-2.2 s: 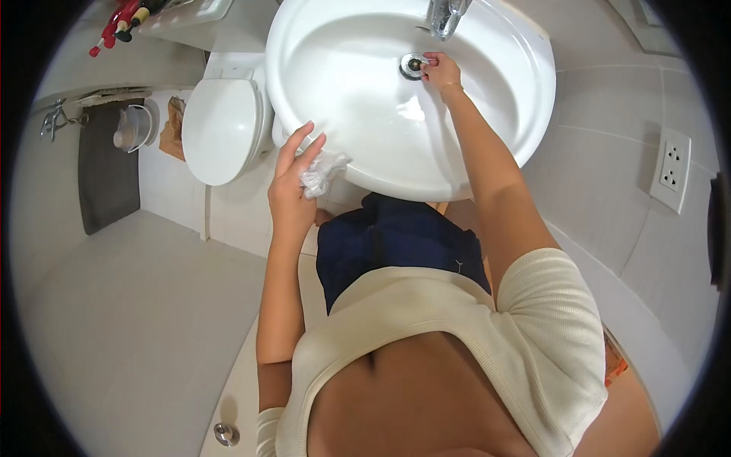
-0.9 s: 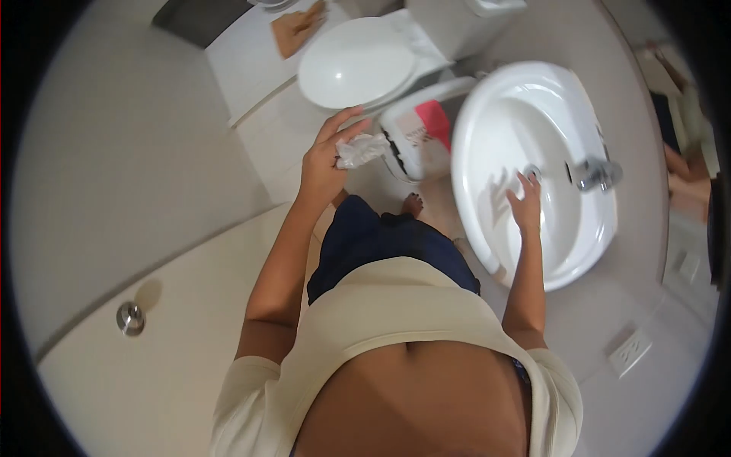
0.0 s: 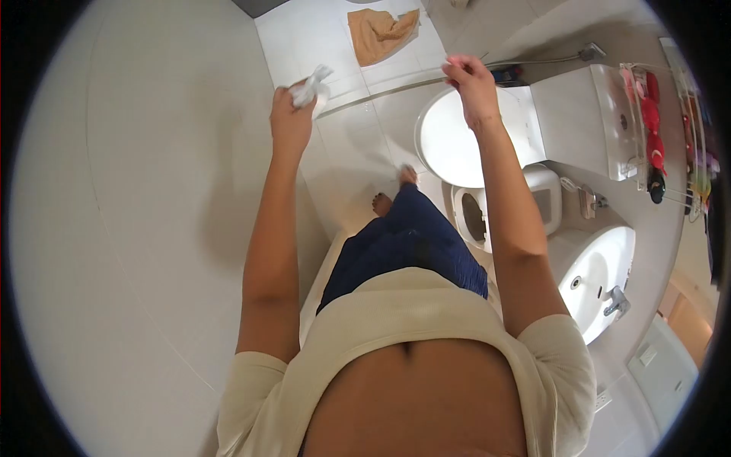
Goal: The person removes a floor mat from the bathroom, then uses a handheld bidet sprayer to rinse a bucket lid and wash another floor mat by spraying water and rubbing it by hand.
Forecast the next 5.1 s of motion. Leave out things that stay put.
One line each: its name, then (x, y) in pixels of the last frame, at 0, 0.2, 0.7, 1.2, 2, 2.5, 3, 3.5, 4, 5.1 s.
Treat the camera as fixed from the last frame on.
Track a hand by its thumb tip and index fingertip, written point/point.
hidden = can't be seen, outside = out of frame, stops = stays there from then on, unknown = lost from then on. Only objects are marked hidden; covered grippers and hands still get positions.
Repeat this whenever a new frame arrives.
crumpled white tissue: (311, 87) (350, 36) (399, 19) (418, 13) (416, 25) (422, 42) (443, 50) (446, 55) (432, 61) (397, 43)
orange floor mat: (380, 34) (380, 34) (380, 34) (380, 34) (380, 34) (380, 34) (396, 11) outside (372, 32) (367, 33)
gray honeycomb mat: (260, 6) (260, 6) (260, 6) (260, 6) (260, 6) (260, 6) (260, 6) (260, 6) (260, 6) outside
left hand: (313, 94)/(302, 82) (347, 32)/(342, 26) (303, 114)/(303, 107) (282, 54)/(284, 61) (326, 55)/(337, 55) (348, 32)/(343, 35) outside outside (347, 40)/(342, 42) outside
right hand: (444, 66)/(447, 55) (383, 30)/(384, 5) (387, 11)/(394, 6) (405, 1)/(421, 1) (405, 13)/(419, 17) (416, 36)/(426, 37) (435, 43)/(439, 46) (439, 48)/(442, 53) (427, 54)/(430, 59) (375, 12)/(379, 4)

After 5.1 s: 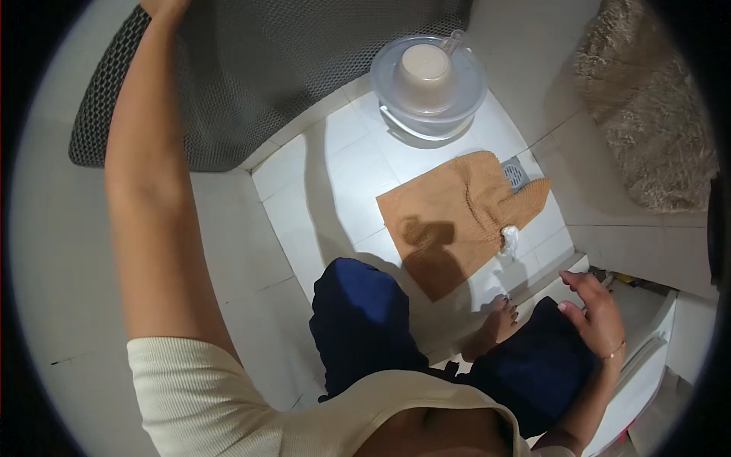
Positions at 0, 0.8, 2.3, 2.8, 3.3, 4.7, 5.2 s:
gray honeycomb mat: (257, 69) (277, 69) (211, 116) (139, 118) hidden hidden hidden
right hand: (565, 310)/(572, 275) (575, 300)/(578, 263) (555, 266)/(556, 257) (582, 248)/(585, 241) (661, 403)/(660, 392) unknown

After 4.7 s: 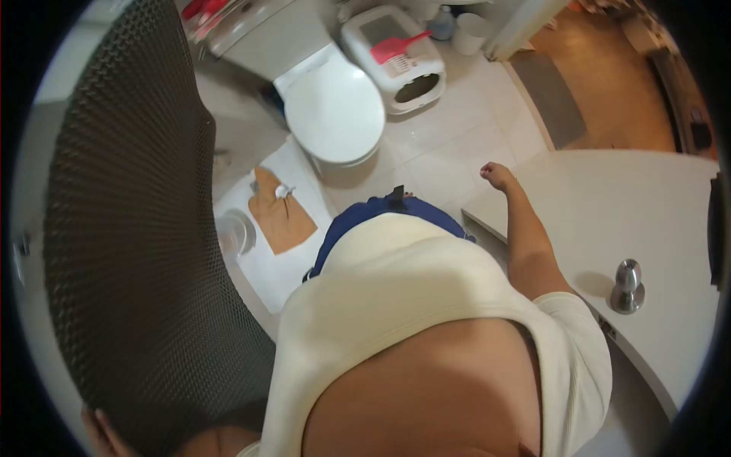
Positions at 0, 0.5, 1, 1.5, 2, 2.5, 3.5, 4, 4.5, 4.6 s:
gray honeycomb mat: (137, 240) outside outside (579, 46) (604, 59) (595, 37) (543, 8) (537, 10) (541, 16) (541, 16)
right hand: (479, 173)/(481, 171) (494, 187)/(496, 186) (524, 170)/(524, 171) (605, 105)/(606, 105) (639, 81)/(638, 79) (641, 122)/(639, 125) (628, 54)/(626, 56) (626, 58)/(625, 60) (622, 47)/(620, 49) (620, 43)/(618, 45)

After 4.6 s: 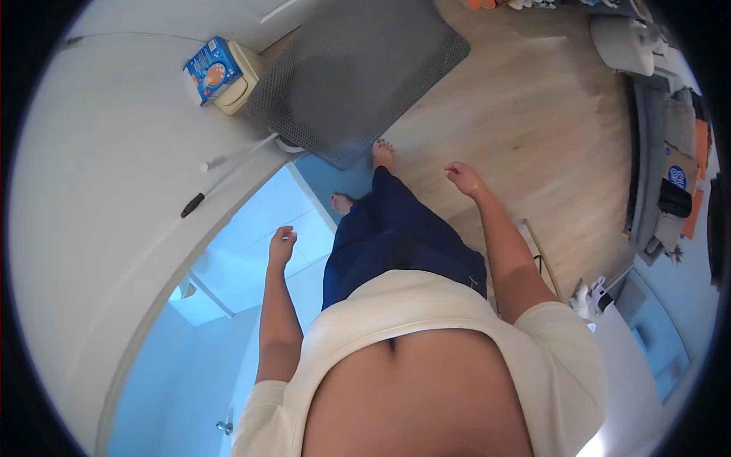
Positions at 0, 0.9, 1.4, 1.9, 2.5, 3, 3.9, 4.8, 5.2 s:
left hand: (295, 233)/(291, 226) (283, 340)/(282, 340) (286, 325)/(286, 321) (234, 351)/(240, 351) (207, 350)/(211, 349) (185, 365)/(190, 364) (180, 355)/(186, 356) (186, 296)/(189, 295) (168, 294)/(170, 291)
right hand: (446, 171)/(447, 168) (319, 247)/(324, 238) (246, 271)/(247, 264) (195, 291)/(199, 285) (175, 335)/(176, 329) (165, 335)/(166, 330) (169, 341)/(171, 338) (173, 278)/(170, 276) (167, 274)/(168, 269)

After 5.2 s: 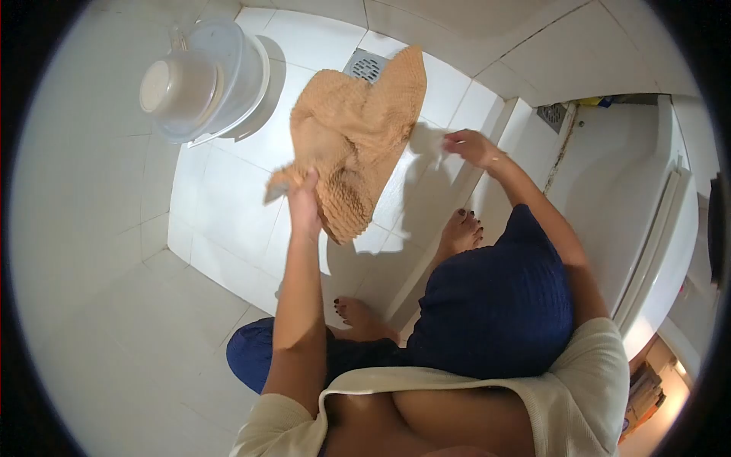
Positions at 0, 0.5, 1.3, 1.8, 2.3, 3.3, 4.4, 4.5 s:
crumpled white tissue: (443, 146) (497, 125) (499, 115) (530, 123) (548, 147) hidden (519, 162) (519, 162)
orange floor mat: (352, 139) (334, 80) (345, 150) (339, 136) (360, 141) (355, 135) stops
left hand: (312, 167)/(311, 161) outside (311, 202)/(314, 197) (213, 186)/(226, 127) (304, 220)/(299, 214) (305, 146)/(297, 136) (284, 52)/(283, 51) (287, 55)/(282, 58)
right hand: (443, 147)/(445, 143) (493, 128)/(505, 122) (503, 110)/(508, 103) (537, 125)/(541, 119) (553, 143)/(557, 138) unknown

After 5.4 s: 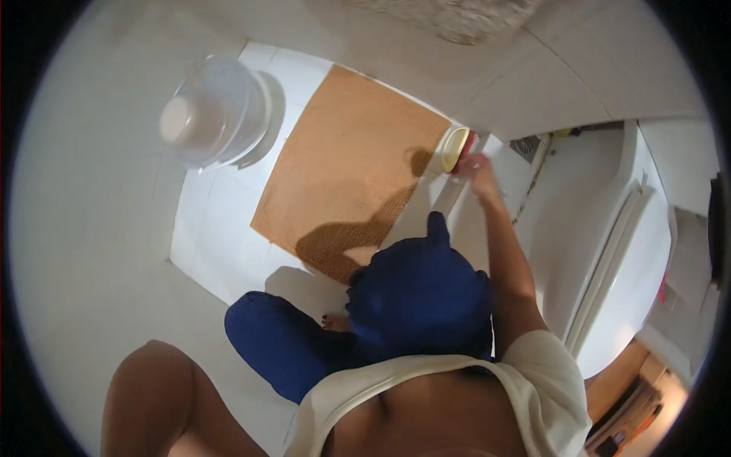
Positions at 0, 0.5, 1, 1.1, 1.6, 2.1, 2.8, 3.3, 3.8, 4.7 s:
chrome bidet sprayer: hidden hidden hidden hidden hidden hidden hidden hidden (291, 206) (321, 194)
beige plastic water dipper: (191, 121) (191, 121) (191, 121) (191, 121) (191, 121) (191, 121) (191, 121) (191, 121) (191, 121) (204, 82)

